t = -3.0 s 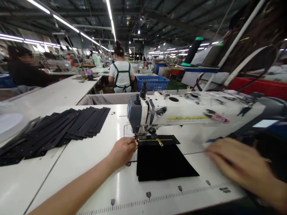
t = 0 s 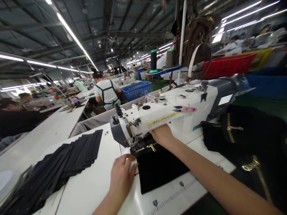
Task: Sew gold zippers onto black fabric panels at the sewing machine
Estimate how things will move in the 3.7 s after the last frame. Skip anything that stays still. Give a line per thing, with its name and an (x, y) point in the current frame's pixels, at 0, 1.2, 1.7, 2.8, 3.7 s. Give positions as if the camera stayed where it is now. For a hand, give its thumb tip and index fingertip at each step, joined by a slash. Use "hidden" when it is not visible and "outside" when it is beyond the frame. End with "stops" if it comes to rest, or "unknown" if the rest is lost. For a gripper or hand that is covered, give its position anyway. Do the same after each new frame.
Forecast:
black fabric panel with gold zipper: (157, 154) (157, 151) (157, 149) (156, 146) (171, 180)
left hand: (138, 164)/(139, 161) (133, 160)/(138, 156) (135, 157)/(137, 155) (132, 155)/(136, 155) (152, 183)/(148, 178)

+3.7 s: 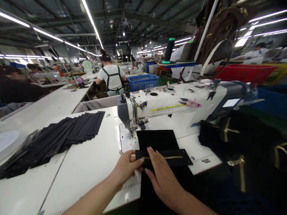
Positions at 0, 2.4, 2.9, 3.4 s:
black fabric panel with gold zipper: (221, 133) (221, 129) (221, 133) (153, 158)
black slotted zipper facing strip: hidden (118, 127) (118, 127) (108, 149)
right hand: (149, 170)/(148, 151) (245, 139)/(242, 136) (256, 131)/(248, 132) (155, 183)/(150, 178)

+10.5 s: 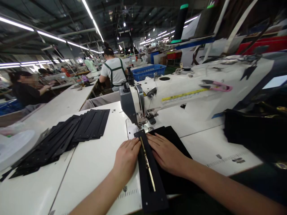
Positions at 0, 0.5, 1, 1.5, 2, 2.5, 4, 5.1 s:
black fabric panel with gold zipper: (164, 160) (162, 156) (164, 159) (165, 162) (165, 161) (166, 151) (162, 148) (165, 144)
black slotted zipper facing strip: (148, 166) (155, 148) (158, 150) (152, 161) (147, 162) (149, 150) (149, 142) (147, 150)
left hand: (137, 147)/(142, 142) (138, 148)/(142, 141) (137, 147)/(142, 141) (134, 149)/(143, 143) (135, 151)/(145, 145) (140, 142)/(146, 138) (139, 139)/(145, 135) (139, 148)/(146, 143)
right hand: (152, 150)/(141, 140) (152, 151)/(141, 137) (152, 150)/(144, 136) (151, 153)/(140, 140) (152, 154)/(140, 142) (153, 145)/(142, 135) (153, 142)/(142, 133) (158, 172)/(149, 171)

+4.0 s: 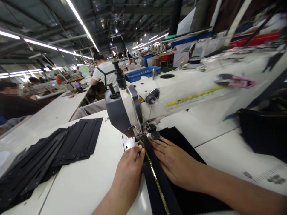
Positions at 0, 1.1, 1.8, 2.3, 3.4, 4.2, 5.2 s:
black fabric panel with gold zipper: (170, 170) (175, 166) (170, 155) (167, 146) (166, 148) (168, 154) (163, 139)
black slotted zipper facing strip: (154, 174) (152, 171) (147, 159) (143, 148) (150, 157) (147, 163) (144, 146)
left hand: (139, 157)/(146, 150) (139, 171)/(148, 163) (138, 160)/(146, 154) (136, 156)/(144, 151) (141, 165)/(148, 155) (143, 176)/(150, 169) (138, 159)/(146, 156)
right hand: (157, 160)/(142, 148) outside/(157, 213) (161, 194)/(155, 198) (152, 179)/(148, 173) (148, 140)/(148, 140) (163, 193)/(149, 186) (153, 161)/(147, 165)

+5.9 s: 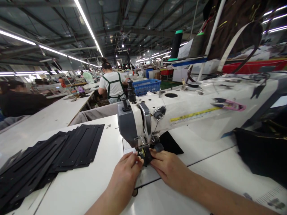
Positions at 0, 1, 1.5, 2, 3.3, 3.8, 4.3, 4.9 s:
black fabric panel with gold zipper: (162, 145) (162, 143) (161, 144) (161, 142) (172, 178) (168, 160) (171, 163) (169, 163)
black slotted zipper facing strip: (144, 153) (144, 151) (143, 152) (147, 150) (172, 166) (162, 150) (164, 149) (165, 149)
left hand: (142, 165)/(147, 163) (140, 161)/(144, 160) (138, 160)/(143, 161) (143, 170)/(148, 166) outside (190, 201)/(191, 177) (140, 167)/(144, 163) (135, 161)/(140, 160)
right hand: (152, 162)/(148, 166) (151, 159)/(144, 160) (150, 160)/(145, 161) (167, 159)/(162, 158) unknown

